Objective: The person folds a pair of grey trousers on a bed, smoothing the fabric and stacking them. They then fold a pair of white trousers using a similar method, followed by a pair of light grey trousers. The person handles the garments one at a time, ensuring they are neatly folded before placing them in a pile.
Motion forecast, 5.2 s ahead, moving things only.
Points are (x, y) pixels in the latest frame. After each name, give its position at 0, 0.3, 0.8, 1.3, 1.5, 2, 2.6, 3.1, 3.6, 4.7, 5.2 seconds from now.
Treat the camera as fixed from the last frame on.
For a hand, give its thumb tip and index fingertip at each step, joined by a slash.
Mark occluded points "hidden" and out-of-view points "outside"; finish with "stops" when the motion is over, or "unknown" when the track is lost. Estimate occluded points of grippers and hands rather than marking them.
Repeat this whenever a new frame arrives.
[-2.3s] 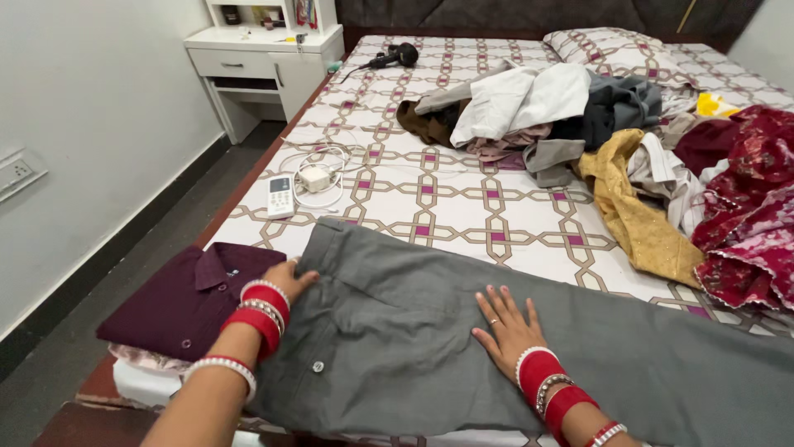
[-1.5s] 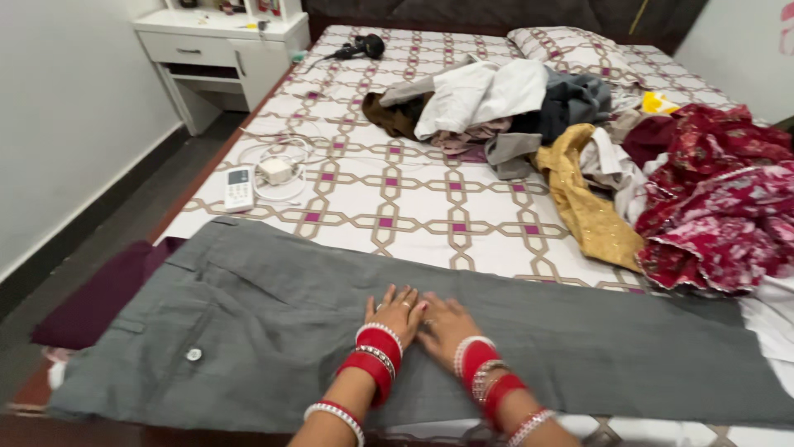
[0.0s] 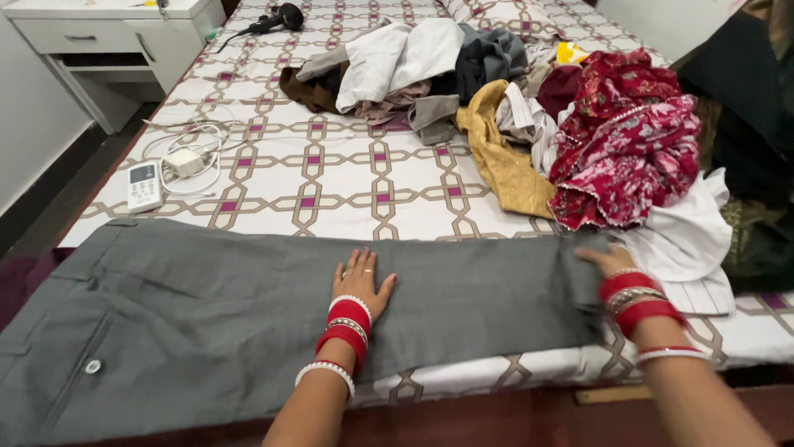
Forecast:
dark grey trousers: (304, 317) (263, 312) (235, 311) (207, 309) (274, 298) (393, 301) (374, 305) (385, 311) (379, 308) stops
left hand: (393, 275)/(370, 254) (355, 260)/(377, 268) (316, 258)/(296, 235) (209, 300)/(189, 286) (257, 297)/(240, 282) (375, 286)/(352, 275) (264, 302)/(254, 285) (268, 295)/(246, 277) (313, 277)/(287, 246) stops
right hand: (577, 250)/(597, 248) (405, 268)/(428, 241) (472, 273)/(490, 262) (402, 274)/(422, 271) (447, 242)/(464, 226) (544, 269)/(554, 243) (494, 278)/(512, 254) (433, 283)/(450, 252) (502, 274)/(513, 251) (452, 248)/(472, 219) (504, 290)/(516, 263)

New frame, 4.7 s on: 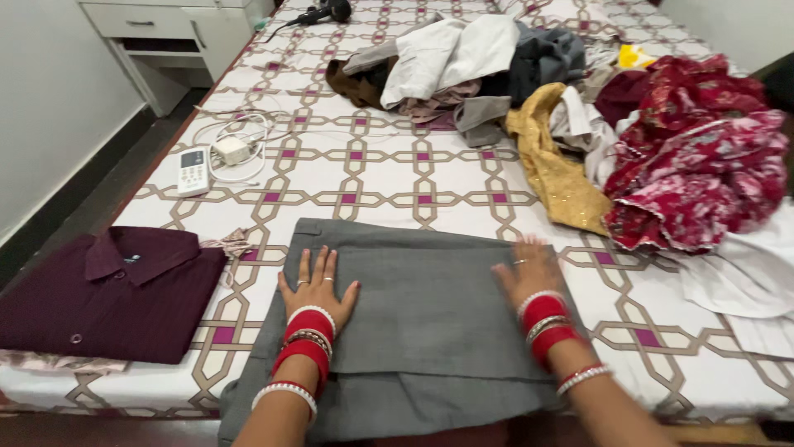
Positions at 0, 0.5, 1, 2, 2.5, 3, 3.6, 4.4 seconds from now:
dark grey trousers: (416, 323) (416, 323) (416, 323) (419, 314) (431, 316) (431, 316) (426, 316) (413, 311)
left hand: (356, 285)/(331, 250) (353, 285)/(331, 254) (441, 421)/(455, 343) (273, 314)/(261, 312) (392, 295)/(378, 256) (343, 222)/(341, 208) (348, 225)/(337, 222) (334, 220)/(330, 212)
right hand: (497, 266)/(520, 236) (552, 316)/(566, 288) (560, 317)/(574, 290) (515, 303)/(528, 271) (507, 302)/(520, 274) (505, 301)/(510, 268) (506, 301)/(509, 268) (506, 249)/(507, 240)

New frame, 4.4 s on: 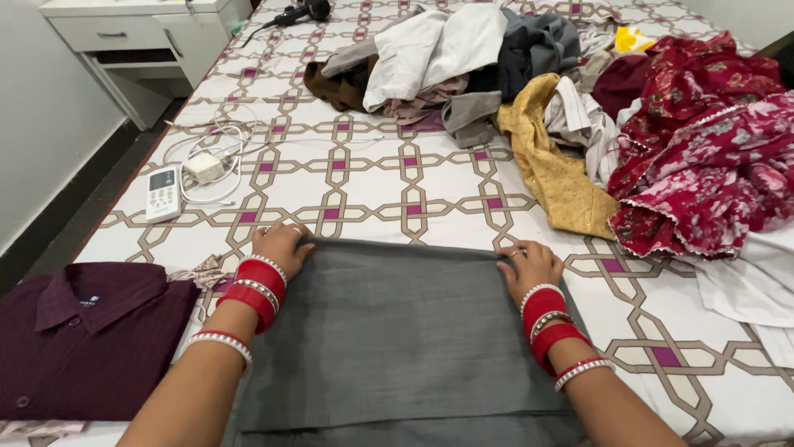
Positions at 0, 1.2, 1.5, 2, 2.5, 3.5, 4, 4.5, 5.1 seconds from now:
dark grey trousers: (403, 341) (421, 338) (433, 333) (411, 360) (409, 350) (322, 362) (328, 370) stops
left hand: (312, 248)/(307, 238) (317, 242)/(316, 237) (318, 240)/(315, 236) (406, 296)/(380, 259) (425, 356)/(393, 309) (410, 356)/(400, 328) (217, 316)/(223, 323) (311, 318)/(292, 286) (311, 315)/(300, 280)
right hand: (501, 266)/(501, 256) (480, 249)/(496, 236) (460, 301)/(468, 268) (525, 289)/(544, 263) (551, 312)/(566, 311) (340, 326)/(347, 282) (339, 362)/(346, 314) (326, 354)/(330, 311) (368, 267)/(392, 241)

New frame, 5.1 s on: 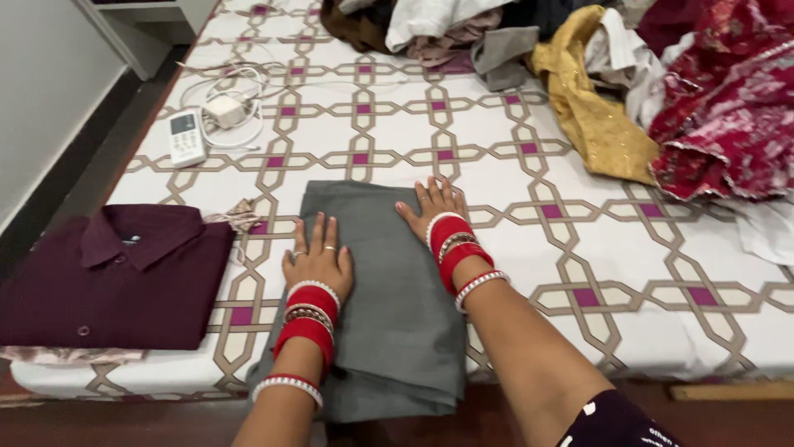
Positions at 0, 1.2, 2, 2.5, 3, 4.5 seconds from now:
dark grey trousers: (378, 298) (497, 277) (495, 282) (495, 282) (505, 281) (189, 255)
left hand: (345, 251)/(332, 217) (485, 323)/(445, 286) (449, 262)/(418, 221) (457, 256)/(411, 216) (424, 232)/(389, 222) (30, 280)/(28, 273)
right hand: (398, 206)/(421, 182) (562, 212)/(579, 185) (577, 249)/(610, 229) (503, 253)/(525, 220) (562, 288)/(638, 265) (218, 242)/(256, 216)

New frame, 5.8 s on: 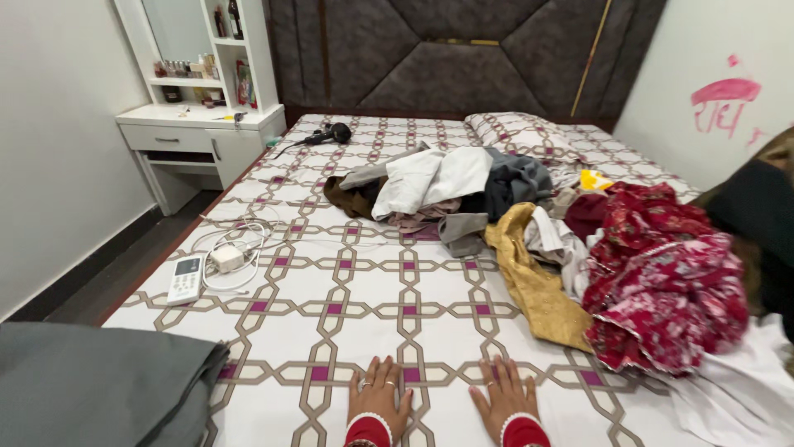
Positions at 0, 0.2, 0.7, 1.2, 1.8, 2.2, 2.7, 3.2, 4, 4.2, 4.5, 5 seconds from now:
white trousers: (432, 179) (432, 179) (432, 179) (432, 179) (432, 179) (432, 179) (432, 179) (424, 300) (379, 240) (356, 244) (322, 246) (275, 259)
light grey trousers: (463, 232) (463, 232) (463, 232) (437, 256) (406, 337) (411, 421) outside outside stops
left hand: (409, 392)/(396, 364) (408, 363)/(391, 340) (425, 313)/(404, 290) (408, 311)/(400, 294) (402, 366)/(381, 354) (419, 385)/(413, 371) (394, 374)/(379, 350) (421, 389)/(363, 327) (342, 193)/(295, 182) (307, 182)/(292, 194) (216, 117)/(234, 129) (43, 168)/(57, 198)
right hand: (472, 388)/(486, 358) (457, 343)/(470, 316) (443, 251)/(445, 209) (435, 301)/(436, 297) outside/(403, 442) (447, 428)/(441, 399) (491, 353)/(498, 332) outside/(450, 414) outside/(449, 404) (402, 390)/(453, 330) (418, 263)/(418, 231) (446, 154)/(433, 148)

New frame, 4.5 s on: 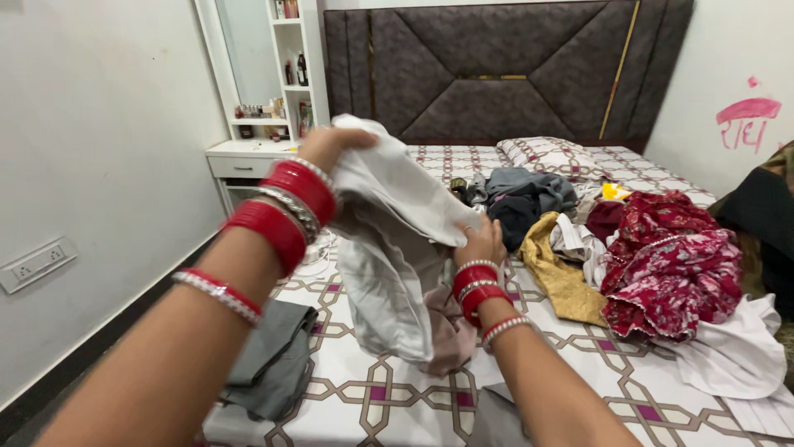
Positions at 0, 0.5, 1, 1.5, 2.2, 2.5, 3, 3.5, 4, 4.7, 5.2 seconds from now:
white trousers: (391, 236) (360, 243) (360, 328) (335, 347) (335, 347) (335, 347) (335, 347) (335, 347) (335, 347) (335, 347) (463, 336)
light grey trousers: (499, 410) (499, 410) (499, 410) (499, 410) (503, 244) (569, 234) (603, 250) (585, 242) (571, 235) (593, 234) (593, 234)
pale pink garment: (449, 333) (449, 333) (449, 333) (449, 333) (468, 279) (631, 234) (622, 260) stops
left hand: (370, 135)/(370, 143) (248, 173)/(249, 192) (346, 278)/(306, 257) (448, 375)/(426, 327) (451, 346)/(425, 305) (449, 339)/(429, 303) (449, 340)/(430, 313) (453, 334)/(435, 316) (459, 329)/(443, 313) (439, 364)/(429, 340) (411, 408)/(429, 370)
right hand: (466, 243)/(465, 219) (486, 158)/(477, 155) (416, 324)/(413, 314) (504, 352)/(542, 327) (464, 282)/(472, 259) (541, 207)/(551, 189) (475, 362)/(476, 351) (591, 304)/(575, 298) (597, 261)/(612, 251) (477, 384)/(486, 354) (654, 309)/(660, 297)

